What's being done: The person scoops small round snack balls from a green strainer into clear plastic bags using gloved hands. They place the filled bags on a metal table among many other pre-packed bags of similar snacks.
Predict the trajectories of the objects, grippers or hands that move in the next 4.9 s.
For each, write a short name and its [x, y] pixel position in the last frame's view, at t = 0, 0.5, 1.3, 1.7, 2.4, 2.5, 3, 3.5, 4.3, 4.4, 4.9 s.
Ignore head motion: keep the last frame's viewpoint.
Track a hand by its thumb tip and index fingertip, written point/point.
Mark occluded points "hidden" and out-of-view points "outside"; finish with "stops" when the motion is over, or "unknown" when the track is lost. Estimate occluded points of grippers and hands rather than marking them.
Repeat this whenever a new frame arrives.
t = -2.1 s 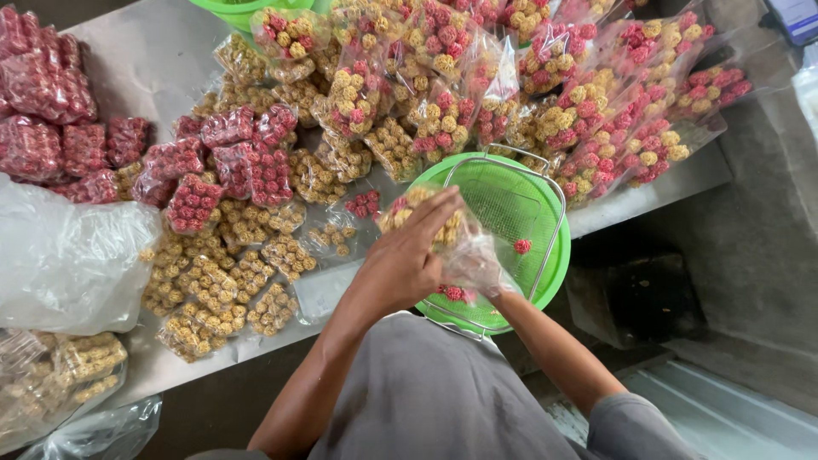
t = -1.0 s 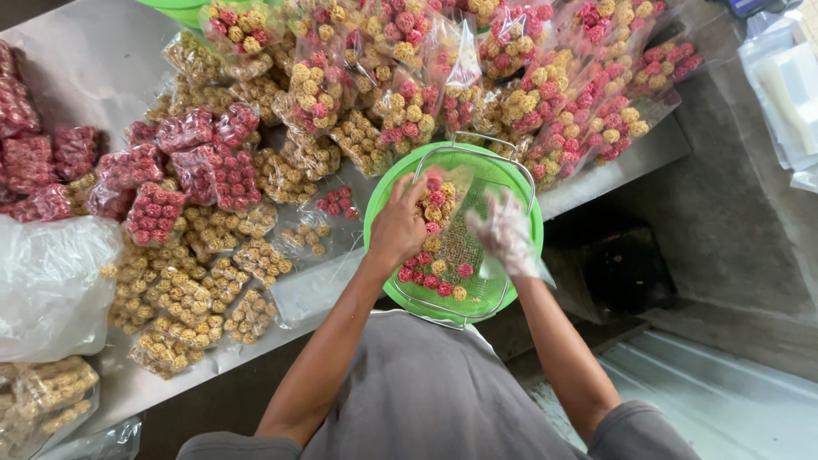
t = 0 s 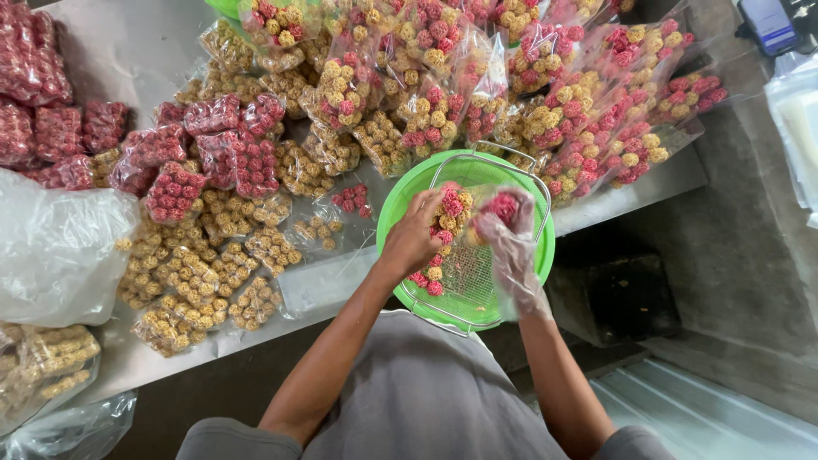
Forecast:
clear bag of mixed red and yellow snack balls: [456, 210] [452, 189] [464, 211] [461, 208] [464, 212] [465, 210] [466, 215] [461, 213] [249, 72] [259, 76] [265, 81]
left hand: [433, 240]/[440, 190] [445, 213]/[456, 159] [443, 225]/[449, 184] [440, 225]/[442, 180] [442, 232]/[447, 184] [441, 227]/[449, 184] [441, 236]/[448, 189] [433, 229]/[441, 188] [258, 77]/[252, 39] [267, 91]/[259, 55] [320, 217]/[300, 231]
right hand: [483, 216]/[490, 194] [464, 210]/[468, 200] [418, 285]/[418, 275] [431, 276]/[431, 267] [509, 211]/[504, 201] [513, 223]/[510, 219] [432, 285]/[428, 272] [464, 210]/[465, 193] [443, 226]/[444, 222] [434, 230]/[438, 225] [417, 235]/[421, 228]

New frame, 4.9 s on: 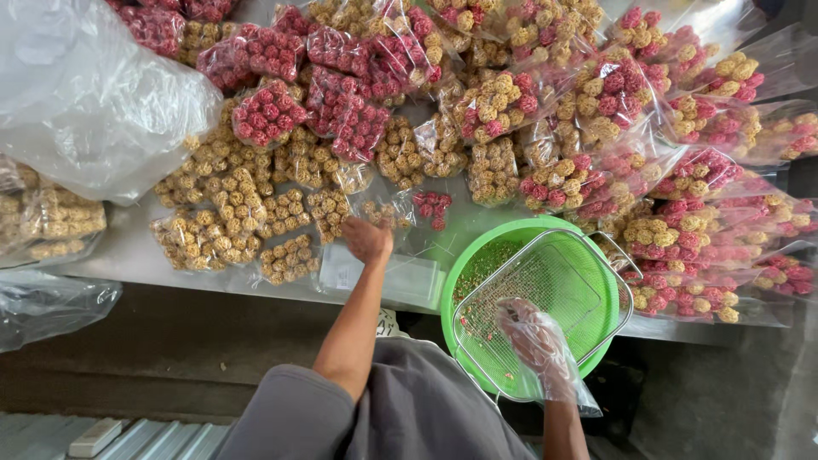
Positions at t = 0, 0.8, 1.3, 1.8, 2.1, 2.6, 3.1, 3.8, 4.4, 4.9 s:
small clear bag with a few yellow snack balls: [386, 215] [388, 213] [398, 199] [505, 302] [509, 349] [529, 372] [536, 377] [371, 195] hidden hidden
small clear bag with a few red snack balls: [432, 207] [432, 207] [426, 210] [532, 332] [554, 361] [556, 371] [542, 346] [375, 182] hidden hidden
left hand: [385, 217]/[357, 220] [404, 212]/[363, 230] [401, 207]/[395, 207] [503, 307]/[493, 286] [517, 346]/[507, 337] [522, 365]/[515, 359] [542, 360]/[535, 356] [364, 227]/[350, 198] [37, 62]/[5, 42] [248, 154]/[235, 159]
right hand: [500, 319]/[501, 308] [493, 333]/[493, 317] [487, 345]/[489, 330] [540, 352]/[561, 332] [590, 395]/[592, 393] [597, 414]/[601, 396] [543, 414]/[540, 397] [544, 336]/[549, 326] [438, 269]/[446, 257] [418, 261]/[425, 251]

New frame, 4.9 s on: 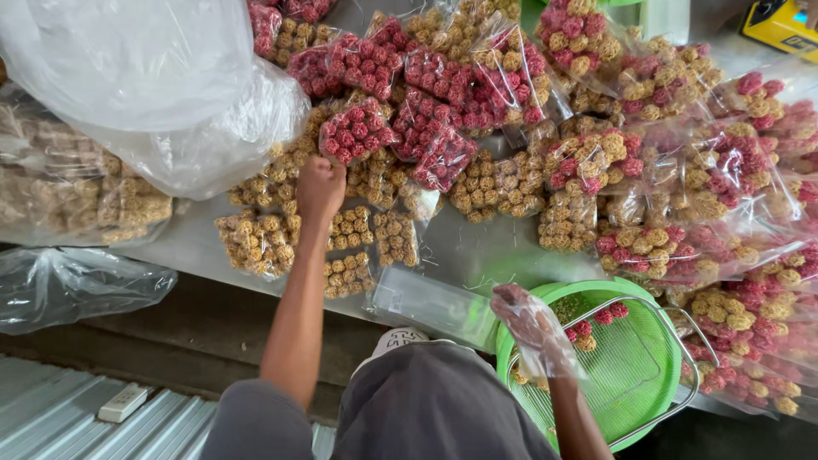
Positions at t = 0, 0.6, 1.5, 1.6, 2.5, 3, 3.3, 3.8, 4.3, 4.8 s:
clear packet of red snack balls: [444, 158] [430, 152] [521, 317] [549, 350] [568, 454] [566, 447] [573, 446] [590, 443] [606, 443] [594, 435]
small clear packet of yellow snack balls: [421, 201] [421, 201] [445, 242] [478, 260] hidden hidden hidden hidden hidden hidden
left hand: [340, 166]/[324, 168] [335, 234]/[290, 217] [457, 270]/[445, 241] [491, 293]/[484, 264] [589, 435]/[582, 432] [570, 415]/[559, 421] [586, 412]/[561, 414] [594, 419]/[557, 418] [599, 428]/[573, 433] [562, 440]/[564, 426]
right hand: [491, 305]/[496, 293] [429, 169]/[434, 166] [550, 328]/[553, 288] [574, 366]/[572, 319] [606, 454]/[594, 432] [605, 449]/[580, 441] outside/[580, 442] outside outside outside/[589, 452]

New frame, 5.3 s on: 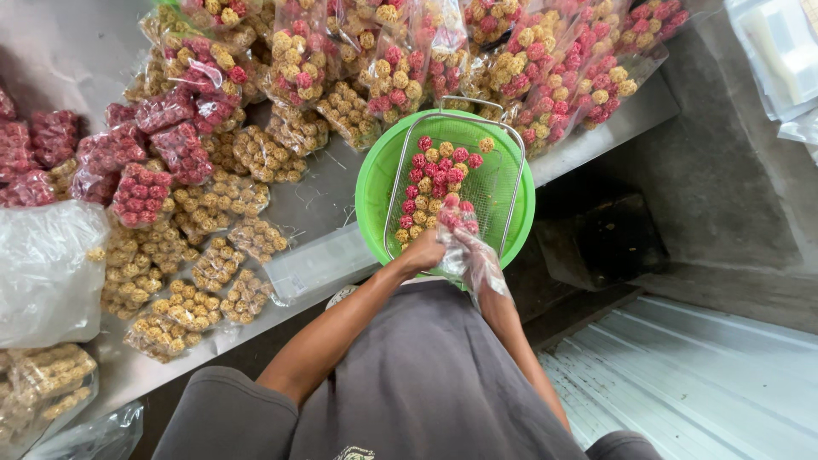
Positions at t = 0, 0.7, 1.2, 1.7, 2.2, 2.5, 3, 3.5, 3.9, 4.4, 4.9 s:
clear packet of red snack balls: [456, 233] [465, 245] [225, 152] hidden hidden hidden hidden hidden hidden hidden hidden
clear plastic snack bag: hidden hidden hidden hidden hidden hidden [355, 253] [335, 240] [329, 236] [328, 234] [320, 242]
left hand: [447, 252]/[458, 252] [464, 262]/[472, 252] [231, 193]/[227, 184] outside [242, 248]/[243, 254] [322, 258]/[287, 252] [348, 284]/[341, 279] [312, 212]/[312, 199] [319, 216]/[325, 201] [308, 213]/[318, 200] [314, 215]/[318, 210]
right hand: [463, 232]/[453, 234] [470, 233]/[466, 231] [498, 214]/[495, 217] [441, 199]/[445, 198] [443, 205]/[446, 203] [442, 228]/[443, 230] [378, 226]/[379, 228] [347, 208]/[350, 198] [357, 212]/[354, 201] [352, 213]/[356, 202] [347, 224]/[346, 202]

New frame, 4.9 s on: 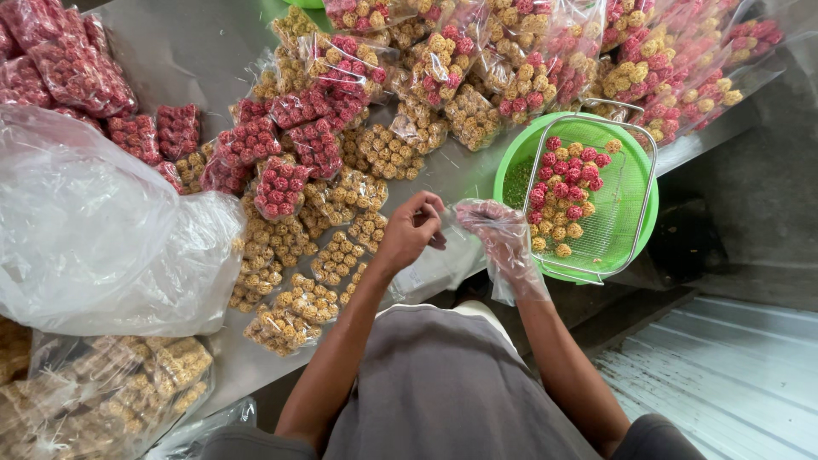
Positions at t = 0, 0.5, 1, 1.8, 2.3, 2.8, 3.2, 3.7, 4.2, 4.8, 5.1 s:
clear plastic snack bag: [445, 245] [467, 221] [482, 200] [571, 202] [606, 203] [596, 213] [577, 231] [583, 223] [586, 202] [577, 195] [569, 201]
left hand: [439, 218]/[443, 214] [458, 227]/[468, 217] [468, 223]/[478, 217] [527, 200]/[546, 161] [646, 264]/[664, 243] [567, 228]/[570, 182] [546, 233]/[546, 185] [556, 231]/[558, 177] [574, 216]/[567, 154] [554, 203]/[557, 162] [543, 199]/[555, 162]
right hand: [479, 228]/[469, 207] [468, 207]/[476, 200] [504, 205]/[508, 208] [615, 205]/[623, 194] [566, 212]/[563, 204] [601, 150]/[591, 150] [567, 210]/[555, 169] [541, 208]/[539, 176] [637, 165]/[630, 129] [620, 153]/[612, 142] [527, 242]/[526, 203]

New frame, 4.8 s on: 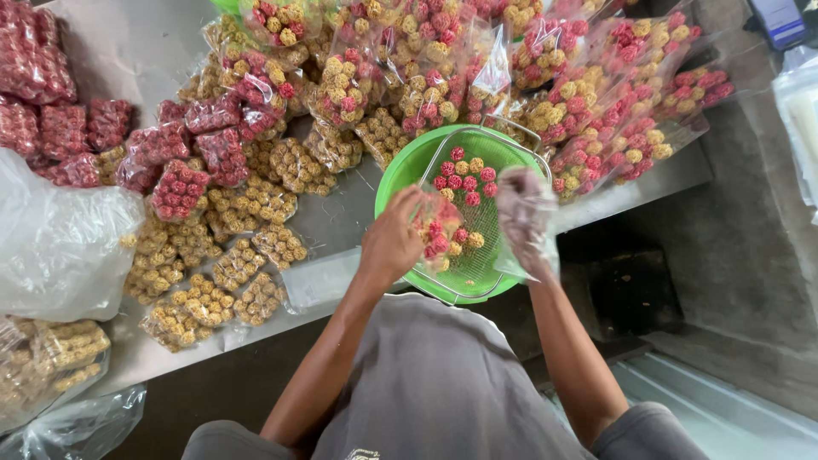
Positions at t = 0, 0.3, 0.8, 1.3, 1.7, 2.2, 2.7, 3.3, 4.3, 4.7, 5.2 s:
clear plastic snack bag: [436, 233] [427, 238] [407, 228] [431, 221] [436, 228] [433, 225] [428, 221] [430, 225] [432, 239] [439, 232] [427, 220]
left hand: [409, 238]/[420, 197] [399, 233]/[417, 197] [403, 246]/[411, 200] [422, 239]/[420, 196] [419, 245]/[414, 200] [415, 248]/[409, 201] [414, 239]/[406, 197] [417, 241]/[413, 199] [411, 250]/[413, 204] [424, 251]/[425, 202] [408, 246]/[408, 207]
right hand: [488, 195]/[492, 183] [419, 273]/[428, 234] [453, 242]/[435, 224] [497, 209]/[473, 173] [481, 192]/[478, 181] [448, 225]/[462, 187] [451, 256]/[452, 223] [449, 204]/[449, 190] [442, 253]/[443, 207] [464, 209]/[468, 188] [450, 278]/[453, 234]

